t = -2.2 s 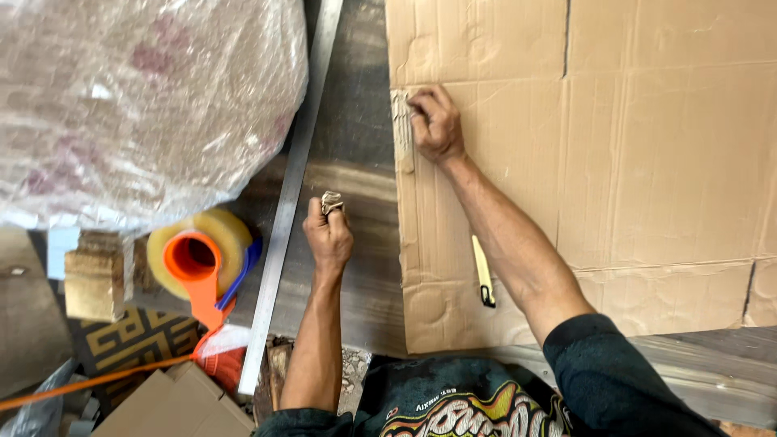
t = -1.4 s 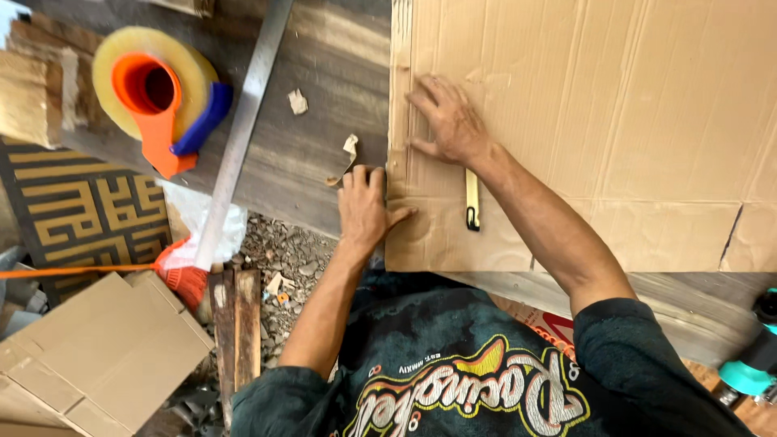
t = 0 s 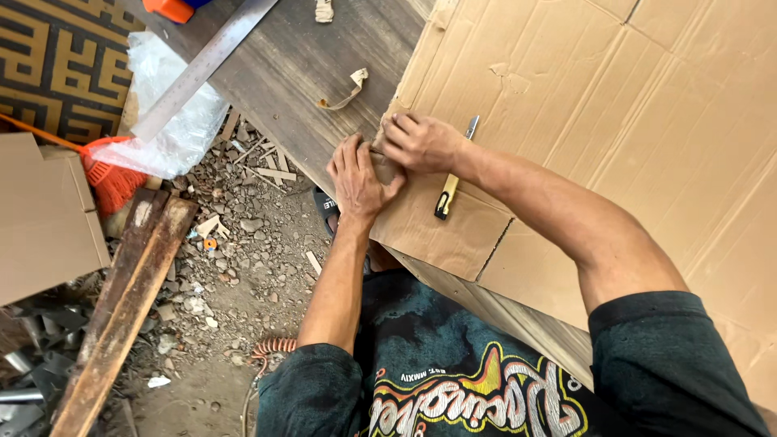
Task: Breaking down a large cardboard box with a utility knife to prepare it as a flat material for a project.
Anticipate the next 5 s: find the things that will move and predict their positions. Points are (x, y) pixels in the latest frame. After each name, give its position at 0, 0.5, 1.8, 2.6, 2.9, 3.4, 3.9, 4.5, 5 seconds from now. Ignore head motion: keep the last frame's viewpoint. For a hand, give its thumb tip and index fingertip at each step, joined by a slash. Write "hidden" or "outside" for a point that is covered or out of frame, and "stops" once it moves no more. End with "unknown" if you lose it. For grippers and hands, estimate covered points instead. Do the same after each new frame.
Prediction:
flat torn piece of cardboard liner: hidden hidden (379, 132) (402, 85) (371, 131) (388, 137) (383, 127) (415, 130) hidden
left hand: (399, 172)/(367, 146) (416, 180)/(359, 137) (417, 183)/(358, 135) (417, 182)/(361, 134) (416, 181)/(362, 134) (417, 181)/(363, 134) (415, 180)/(363, 134) (415, 176)/(376, 139) (394, 168)/(377, 157)
right hand: (386, 155)/(388, 142) (386, 160)/(382, 150) (387, 144)/(393, 140) (400, 94)/(406, 93) (391, 154)/(379, 121) (405, 137)/(396, 126) (398, 128)/(397, 122) (418, 144)/(414, 121) (353, 179)/(350, 131)

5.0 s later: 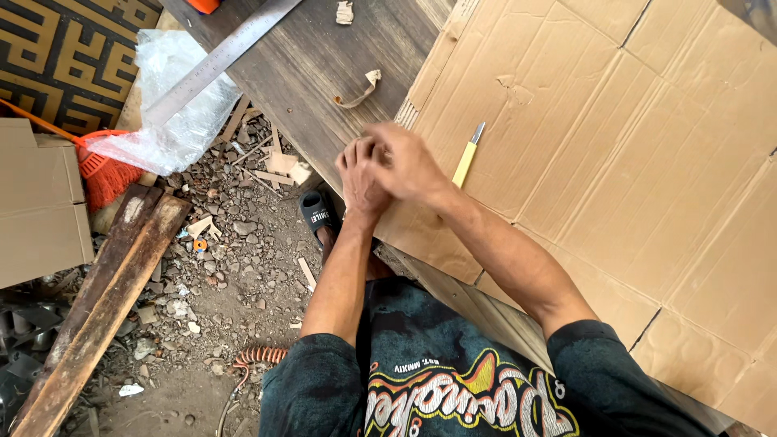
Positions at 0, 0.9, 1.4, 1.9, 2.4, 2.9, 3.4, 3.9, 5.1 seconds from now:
yellow utility knife: (464, 166) (464, 166) (464, 166) (464, 166) (449, 176) (448, 158) (452, 152) (451, 144) (461, 138)
curled cardboard strip: (363, 93) (342, 87) hidden hidden hidden hidden hidden hidden hidden
left hand: (398, 165)/(382, 153) (405, 143)/(356, 117) (376, 141)/(318, 122) (401, 147)/(360, 122) (408, 133)/(397, 117) (407, 132)/(397, 117) (414, 133)/(398, 117) (416, 132)/(400, 117) (412, 117)/(410, 118)
right hand: (361, 169)/(361, 122) (330, 63)/(330, 61) (380, 104)/(384, 83) (434, 143)/(451, 117) (447, 173)/(442, 162) (443, 165)/(444, 157) (443, 162)/(444, 157) (446, 156)/(449, 154) (451, 143)/(451, 142)

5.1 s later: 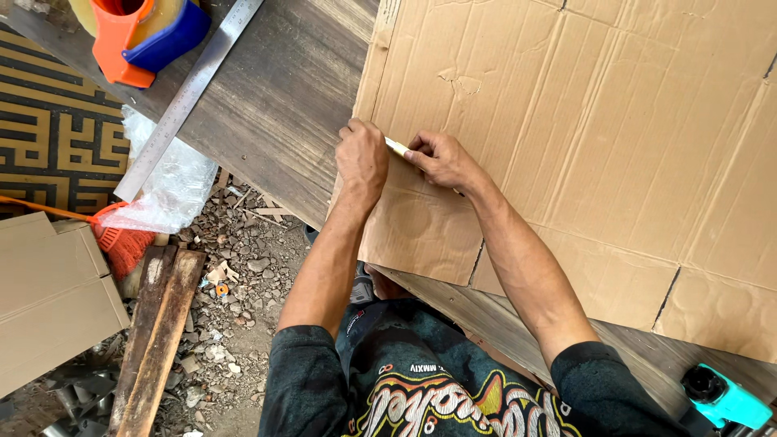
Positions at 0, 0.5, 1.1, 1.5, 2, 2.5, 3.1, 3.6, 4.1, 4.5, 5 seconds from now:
yellow utility knife: (403, 151) (400, 146) (408, 136) (409, 133) (410, 131) (408, 133) (400, 135) (398, 143) (385, 163) (382, 178) (388, 178)
left hand: (365, 136)/(365, 137) (360, 141)/(353, 140) (363, 140)/(359, 146) (359, 145)/(354, 144) (357, 146)/(349, 152) (340, 138)/(338, 147) (271, 200)/(262, 183) (355, 164)/(356, 155) (367, 198)/(339, 165) (373, 203)/(351, 166) (381, 203)/(357, 164)
right hand: (407, 153)/(408, 152) (407, 149)/(408, 148) (409, 141)/(411, 141) (411, 140)/(412, 139) (410, 141)/(411, 140) (411, 141)/(412, 141) (410, 141)/(411, 140) (410, 146)/(411, 142) (405, 161)/(407, 161) (394, 177)/(390, 163) (393, 180)/(388, 160)

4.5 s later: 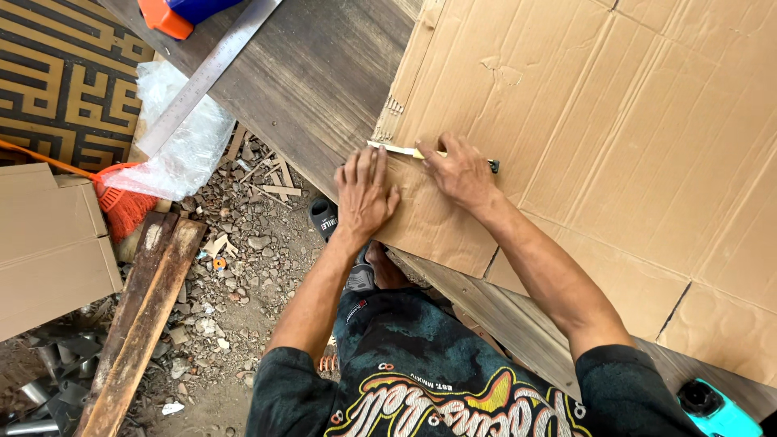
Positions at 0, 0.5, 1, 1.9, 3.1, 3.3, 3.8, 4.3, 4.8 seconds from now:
yellow utility knife: (427, 154) (430, 157) (428, 151) (431, 146) (424, 143) (433, 147) (423, 140) (424, 134) (430, 136)
left hand: (397, 186)/(380, 146) (406, 187)/(387, 144) (412, 184)/(387, 141) (418, 185)/(392, 142) (420, 192)/(391, 144) (421, 191)/(392, 142) (421, 194)/(392, 145) (418, 187)/(396, 143) (412, 176)/(367, 136)
right hand: (424, 161)/(420, 147) (421, 165)/(418, 144) (423, 157)/(417, 138) (427, 155)/(418, 133) (417, 151)/(411, 133) (424, 150)/(417, 131) (417, 151)/(409, 131) (430, 137)/(425, 128) (433, 143)/(434, 145)

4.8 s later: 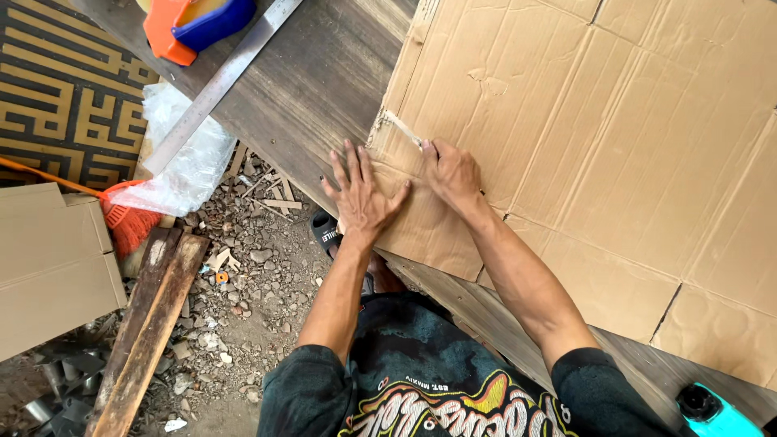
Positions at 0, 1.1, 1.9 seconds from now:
yellow utility knife: (422, 146) (416, 163) (411, 164)
left hand: (407, 184)/(362, 147) (392, 175)/(353, 145) (397, 177)/(353, 146)
right hand: (426, 152)/(427, 154) (414, 170)/(408, 155) (406, 168)/(400, 150)

